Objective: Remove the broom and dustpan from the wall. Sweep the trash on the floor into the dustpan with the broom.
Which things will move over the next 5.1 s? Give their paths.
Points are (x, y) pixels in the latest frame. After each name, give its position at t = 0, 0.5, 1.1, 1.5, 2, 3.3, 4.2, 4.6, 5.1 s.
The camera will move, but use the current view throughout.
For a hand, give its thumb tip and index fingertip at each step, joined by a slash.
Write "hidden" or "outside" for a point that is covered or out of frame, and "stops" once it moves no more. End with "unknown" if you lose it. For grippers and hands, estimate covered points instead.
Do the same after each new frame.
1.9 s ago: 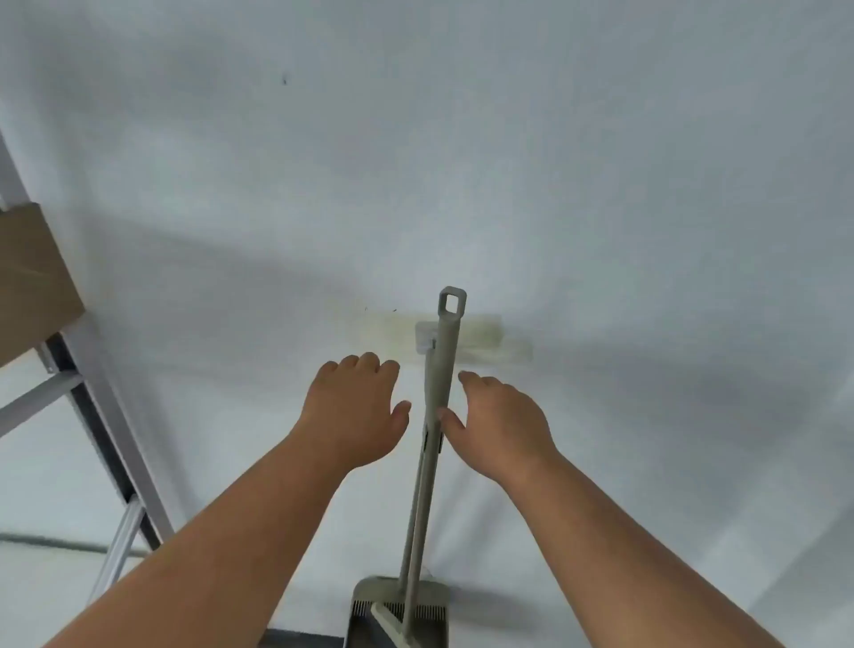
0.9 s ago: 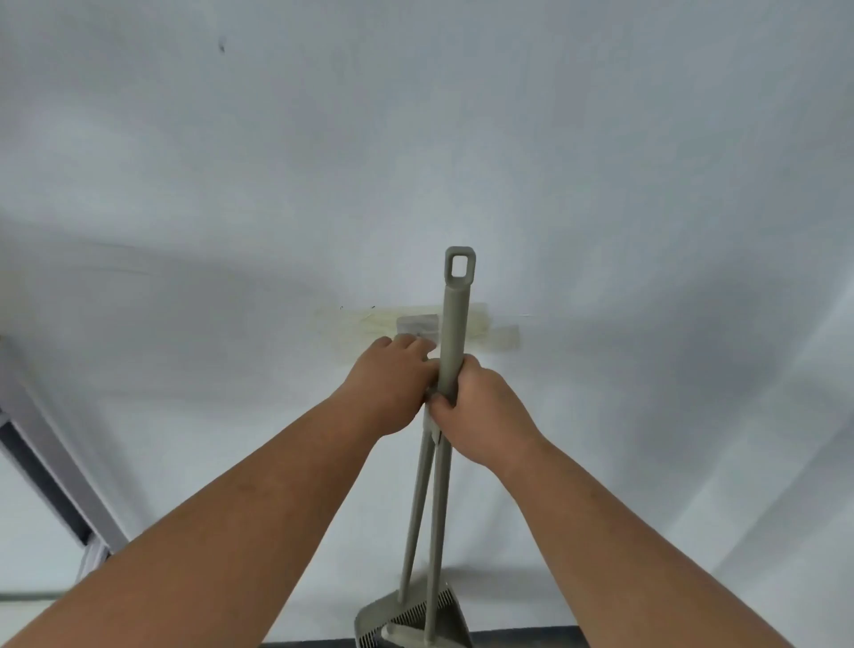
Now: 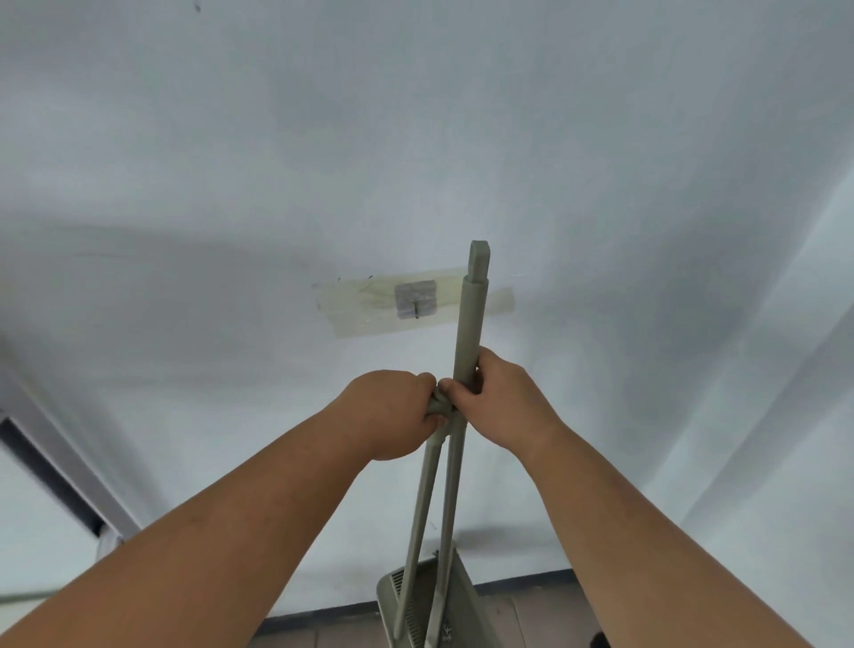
grey-green broom: (455, 461) (498, 501) outside outside outside hidden hidden hidden hidden
long-handled dustpan: (430, 604) outside outside outside outside hidden hidden hidden hidden
left hand: (442, 404)/(425, 391) (424, 457)/(395, 445) outside/(428, 643) outside outside unknown
right hand: (441, 376)/(454, 371) (481, 398)/(489, 392) (496, 584)/(496, 573) outside outside unknown

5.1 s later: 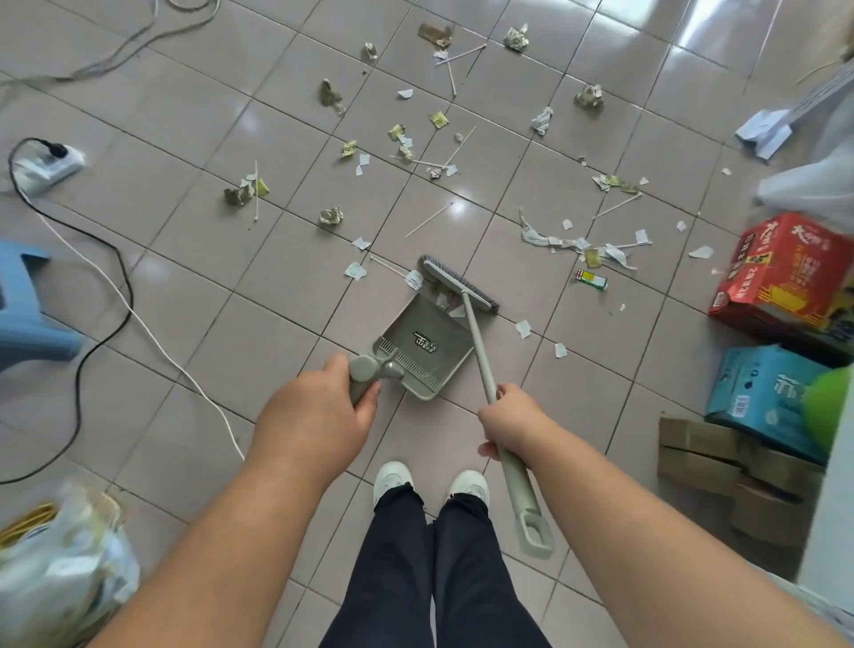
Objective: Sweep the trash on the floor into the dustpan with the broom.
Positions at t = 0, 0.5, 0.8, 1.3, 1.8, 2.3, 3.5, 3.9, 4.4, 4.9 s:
grey-green broom: (487, 378) (505, 395) (463, 354) (464, 397) (464, 420) (606, 408) (537, 412) (561, 403) (390, 350) (291, 265)
long-handled dustpan: (422, 347) (408, 348) (378, 355) (365, 357) (369, 362) (451, 368) (488, 353) (456, 365) (265, 399) (142, 345)
left hand: (375, 373)/(345, 382) (370, 385)/(342, 397) (322, 412)/(294, 428) (313, 410)/(283, 430) (326, 412)/(296, 432) (424, 399)/(395, 409) (483, 378)/(454, 381) (445, 393)/(416, 405) (240, 424)/(219, 448) (123, 365)/(109, 385)
right hand: (497, 415)/(486, 397) (531, 430)/(519, 416) (480, 382)/(470, 377) (495, 434)/(478, 430) (497, 461)/(477, 454) (618, 444)/(606, 433) (565, 454)/(547, 446) (594, 439)/(571, 433) (407, 374)/(400, 381) (309, 286)/(295, 290)

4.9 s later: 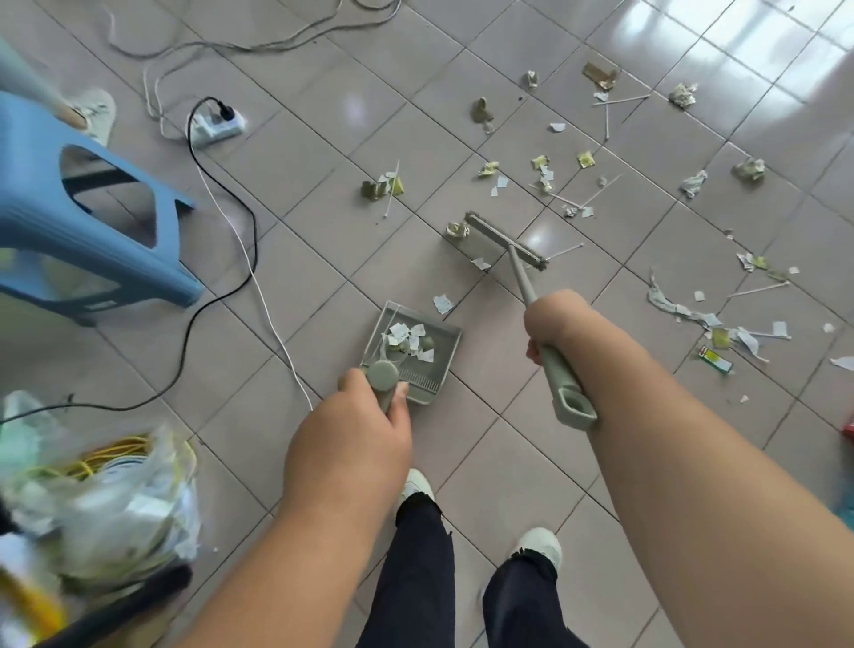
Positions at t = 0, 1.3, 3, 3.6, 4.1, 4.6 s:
grey-green broom: (530, 297) (525, 294) (403, 105) (382, 129) (518, 126) (618, 181)
long-handled dustpan: (411, 353) (446, 230) (293, 56) (287, 47) (387, 40) (563, 60)
left hand: (396, 372)/(365, 385) (411, 290)/(386, 318) (264, 72)/(247, 98) (267, 58)/(246, 78) (370, 63)/(346, 85) (552, 96)/(518, 107)
right hand: (534, 321)/(534, 324) (560, 313)/(547, 334) (422, 123)/(417, 110) (405, 144)/(399, 143) (536, 137)/(513, 157) (612, 203)/(605, 203)

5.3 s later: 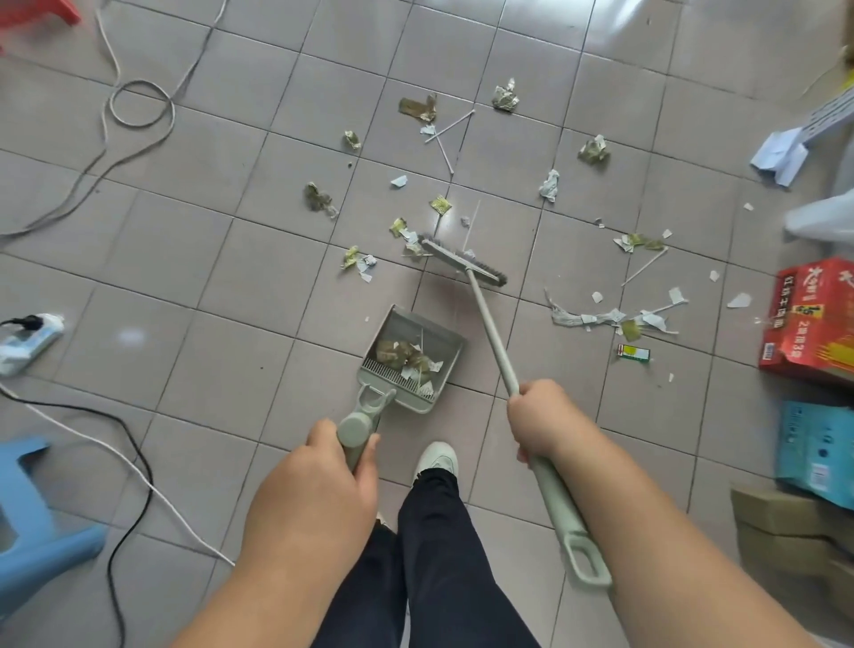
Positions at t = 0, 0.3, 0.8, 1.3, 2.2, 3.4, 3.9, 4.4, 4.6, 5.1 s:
grey-green broom: (510, 378) (492, 400) (511, 340) (493, 382) (485, 404) (355, 482) (330, 549) (315, 534) (297, 591) (372, 420)
long-handled dustpan: (410, 359) (406, 352) (388, 362) (370, 359) (358, 365) outside outside (136, 639) (129, 637) (155, 507)
left hand: (378, 429)/(347, 449) (380, 427)/(347, 449) (374, 443)/(342, 467) (353, 440)/(328, 465) (355, 433)/(329, 462) outside outside outside outside (116, 565)/(98, 594)
right hand: (520, 410)/(510, 417) (524, 427)/(504, 435) (532, 365)/(517, 371) (528, 399)/(512, 415) (519, 415)/(504, 432) (379, 500)/(372, 515) (364, 556)/(361, 591) (339, 559)/(339, 560) (327, 609)/(322, 632) (396, 439)/(382, 450)

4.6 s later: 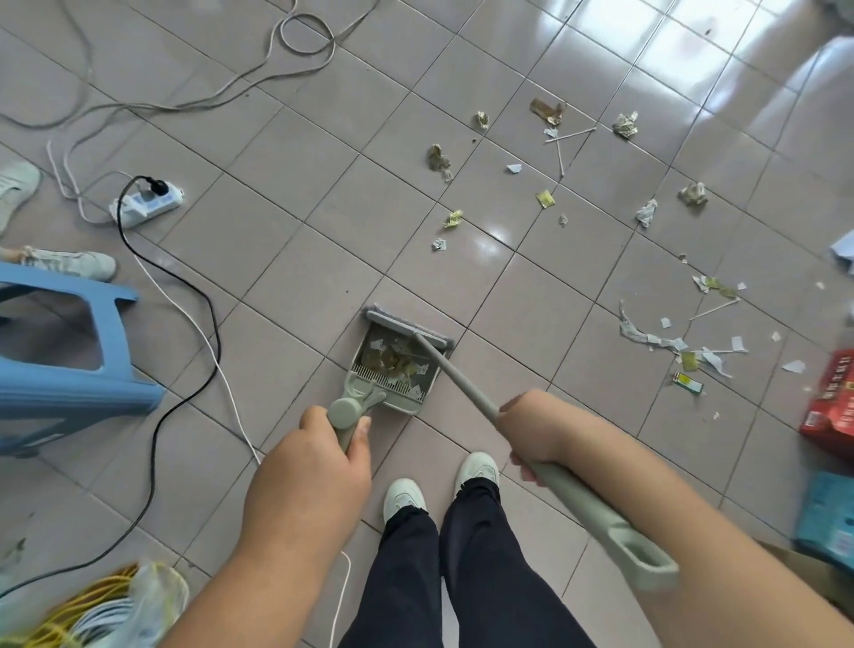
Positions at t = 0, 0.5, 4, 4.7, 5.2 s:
grey-green broom: (484, 405) (582, 284) (450, 178) (617, 99) (650, 67)
long-handled dustpan: (396, 365) (438, 273) (374, 115) outside outside
left hand: (364, 410)/(336, 433) (407, 302)/(379, 324) (322, 160)/(303, 188) outside/(471, 5) outside
right hand: (511, 424)/(503, 441) (606, 301)/(582, 312) (467, 192)/(465, 208) (628, 116)/(610, 124) (654, 79)/(640, 90)

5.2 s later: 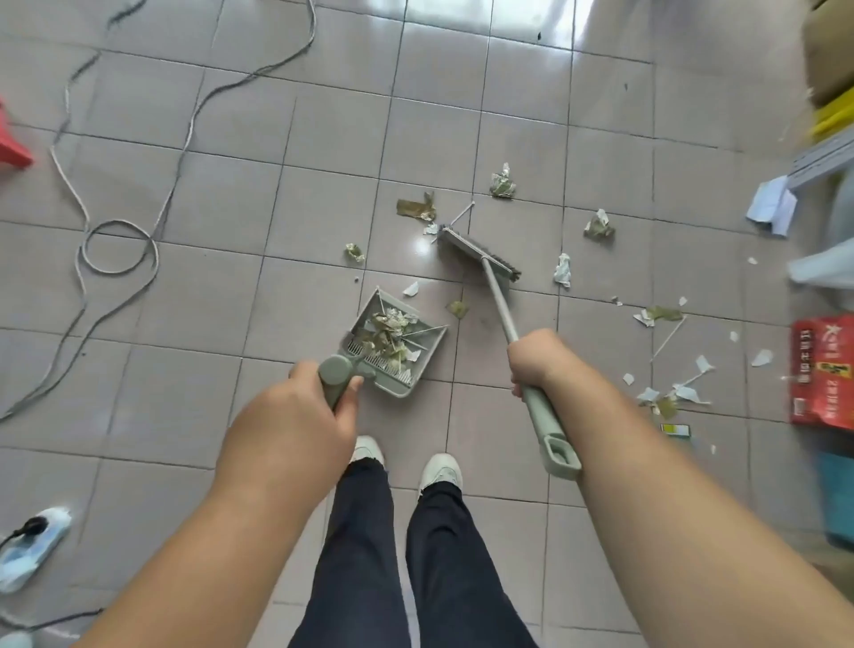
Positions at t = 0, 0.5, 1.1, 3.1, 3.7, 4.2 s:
grey-green broom: (511, 334) (522, 379) (472, 399) (377, 222) (372, 229) (350, 290)
long-handled dustpan: (394, 342) (387, 291) (378, 303) (217, 238) (204, 226) (207, 233)
left hand: (353, 370)/(319, 388) (333, 328)/(302, 347) (321, 358)/(288, 376) (166, 291)/(147, 319) (173, 281)/(147, 311) (171, 283)/(147, 312)
right hand: (522, 357)/(512, 366) (553, 401)/(529, 410) (474, 423)/(467, 433) (383, 238)/(391, 248) (394, 240)/(377, 254) (372, 292)/(363, 312)

